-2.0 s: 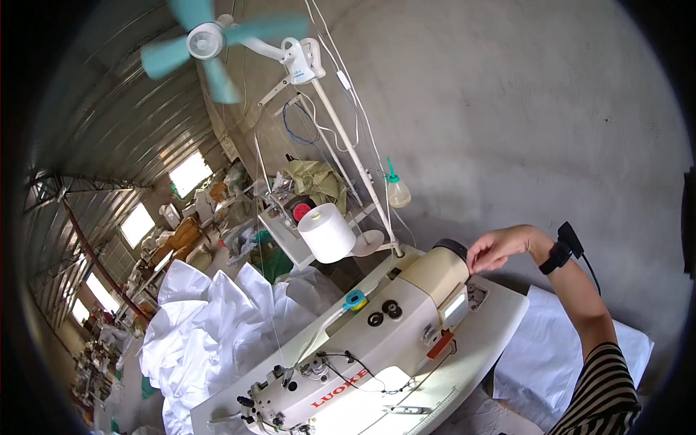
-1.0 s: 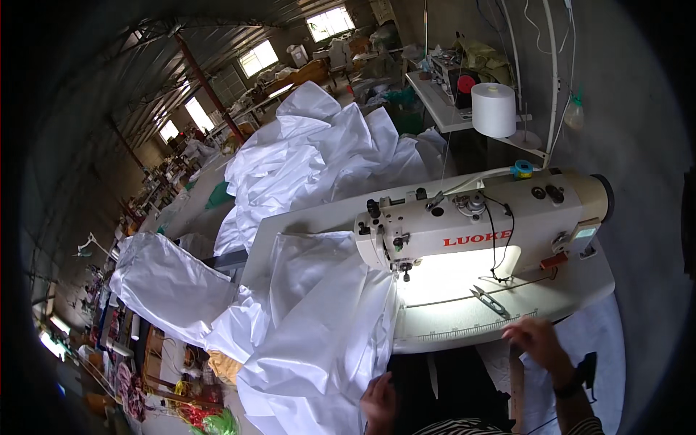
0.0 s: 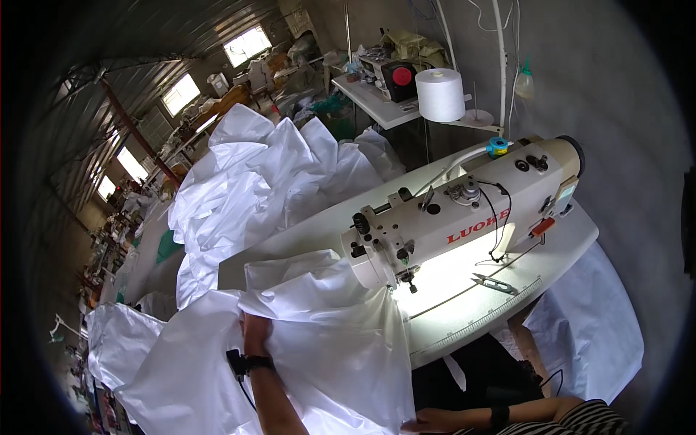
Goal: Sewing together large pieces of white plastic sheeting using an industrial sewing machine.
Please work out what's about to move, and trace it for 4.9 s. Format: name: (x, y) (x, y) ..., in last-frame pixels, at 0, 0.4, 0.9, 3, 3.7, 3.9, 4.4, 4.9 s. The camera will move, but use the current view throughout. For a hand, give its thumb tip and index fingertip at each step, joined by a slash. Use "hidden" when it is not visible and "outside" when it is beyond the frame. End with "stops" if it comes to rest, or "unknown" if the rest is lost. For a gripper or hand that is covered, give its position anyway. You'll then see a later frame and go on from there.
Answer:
large white plastic sheet: (283, 353) (277, 375) (271, 396) (325, 378) (321, 394) (318, 397) (341, 394) (349, 396)
left hand: (268, 310)/(258, 302) (421, 430)/(414, 420) outside (359, 402)/(363, 383) (320, 407)/(314, 399) (341, 412)/(332, 406) (378, 411)/(358, 394) (414, 418)/(410, 415)
right hand: (415, 429)/(403, 426) (333, 426)/(325, 417) (389, 407)/(386, 406) (461, 386)/(462, 381) (392, 406)/(379, 399) (368, 404)/(358, 408) (455, 402)/(449, 407) (446, 411)/(440, 413)

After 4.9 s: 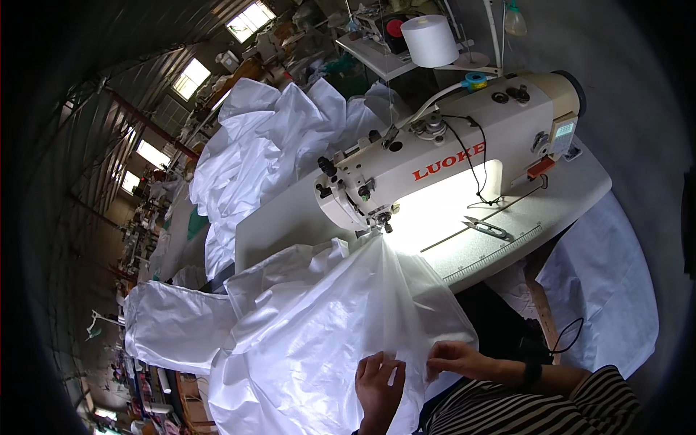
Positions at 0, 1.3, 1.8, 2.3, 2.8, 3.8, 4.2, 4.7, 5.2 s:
large white plastic sheet: (332, 337) (327, 326) (332, 319) (333, 319) (332, 320) (331, 319) (329, 315) (328, 313) (314, 318)
left hand: (401, 368)/(396, 363) (387, 264)/(386, 255) (395, 264)/(394, 249) (397, 262)/(395, 247) (395, 258)/(393, 248) (394, 258)/(392, 244) (392, 263)/(392, 247) (390, 266)/(391, 250) (376, 256)/(383, 242)
right hand: (432, 363)/(428, 365) (430, 332)/(423, 344) (400, 241)/(405, 229) (404, 233)/(405, 229) (410, 248)/(416, 244) (404, 251)/(410, 248) (406, 251)/(409, 247) (398, 249)/(402, 241) (398, 268)/(389, 249)

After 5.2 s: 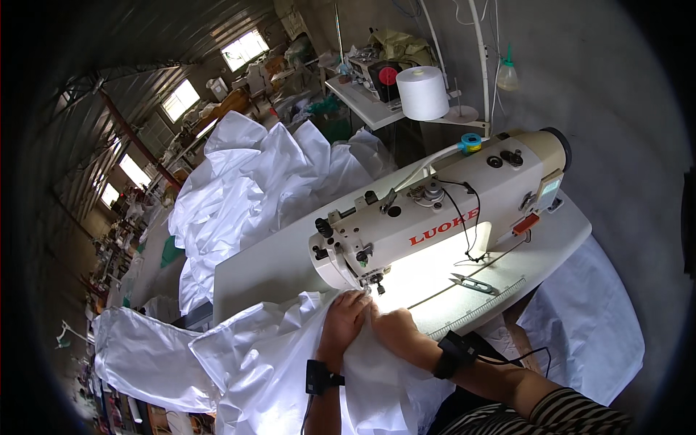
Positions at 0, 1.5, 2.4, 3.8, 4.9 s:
large white plastic sheet: (299, 370) (324, 389) (327, 396) (314, 371) (320, 396)
left hand: (362, 310)/(369, 297) outside outside (382, 420)/(377, 416) outside
right hand: (383, 322)/(374, 303) (427, 395)/(429, 402) (417, 432)/(407, 432) (435, 378)/(439, 351) outside

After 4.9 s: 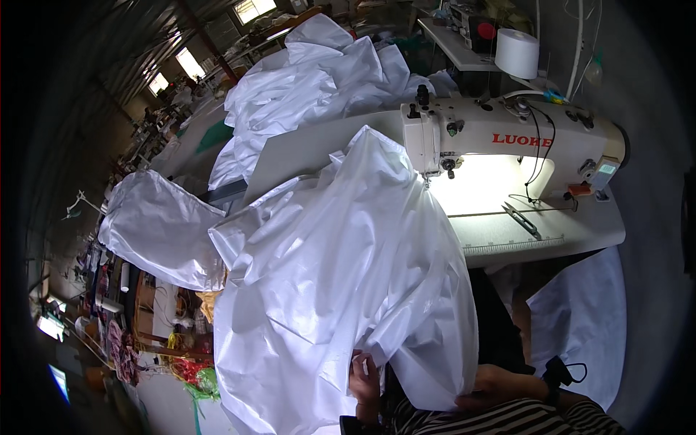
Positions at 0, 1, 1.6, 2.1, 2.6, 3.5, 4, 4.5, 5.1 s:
large white plastic sheet: (337, 283) (348, 287) (348, 258) (350, 244) (345, 242) (339, 245) (339, 236) (336, 233) (332, 216)
left hand: (377, 360)/(366, 353) (431, 394)/(426, 395) (439, 393)/(438, 388) (424, 362)/(419, 363) (433, 312)/(431, 306) (430, 330)/(433, 324) (429, 324)/(433, 317) (361, 266)/(347, 247) (337, 174)/(335, 161)
right hand: (459, 405)/(454, 396) (445, 417)/(446, 408) (447, 291)/(442, 277) (431, 278)/(434, 250) (430, 237)/(434, 210) (403, 303)/(384, 306) (434, 283)/(436, 256) (435, 261)/(435, 237) (428, 238)/(427, 220)

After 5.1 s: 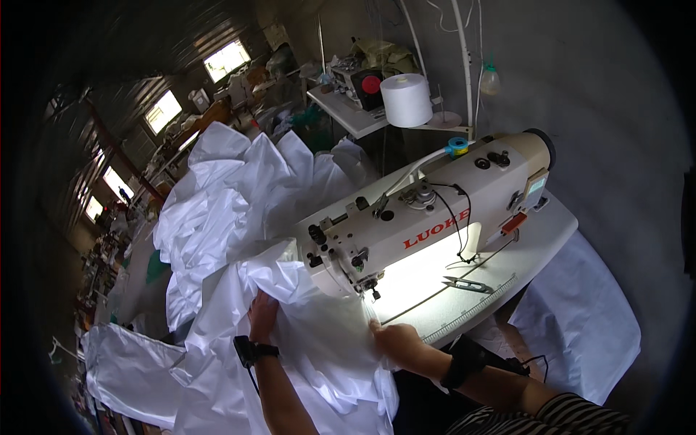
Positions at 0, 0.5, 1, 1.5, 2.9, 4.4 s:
large white plastic sheet: (288, 348) (283, 373) (288, 368) (290, 373) (288, 368) (280, 366)
left hand: (277, 303)/(270, 289) (399, 387)/(381, 385) (413, 397)/(412, 384) (405, 392)/(409, 374) (374, 353)/(376, 337) (364, 329)/(353, 303)
right hand: (383, 337)/(376, 320) (383, 343)/(379, 318) (405, 366)/(414, 366) (406, 348)/(409, 333) (406, 354)/(398, 338) (380, 274)/(384, 275)

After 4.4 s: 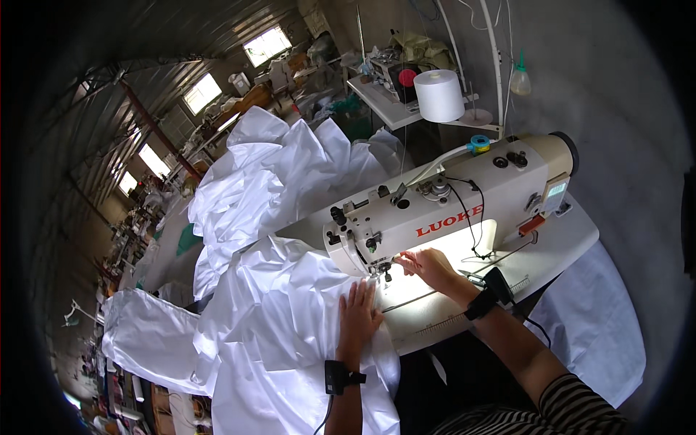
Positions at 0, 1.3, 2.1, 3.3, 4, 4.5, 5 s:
large white plastic sheet: (294, 337) (284, 305) (282, 344) (277, 416) outside (239, 181) (239, 181)
metal thread snips: (475, 278) (464, 282) (410, 302) hidden (405, 311) (412, 303) (452, 286)
left hand: (377, 313)/(371, 286) (364, 298)/(358, 280) (347, 328)/(338, 306) (256, 424)/(243, 424) (135, 342)/(128, 343) (229, 282)/(220, 260) (335, 422)/(323, 416)
right hand: (397, 261)/(402, 262) (471, 286)/(475, 283) (412, 309)/(422, 302) (353, 387)/(358, 380) (417, 316)/(420, 316) (426, 309)/(423, 307) (464, 280)/(461, 272)

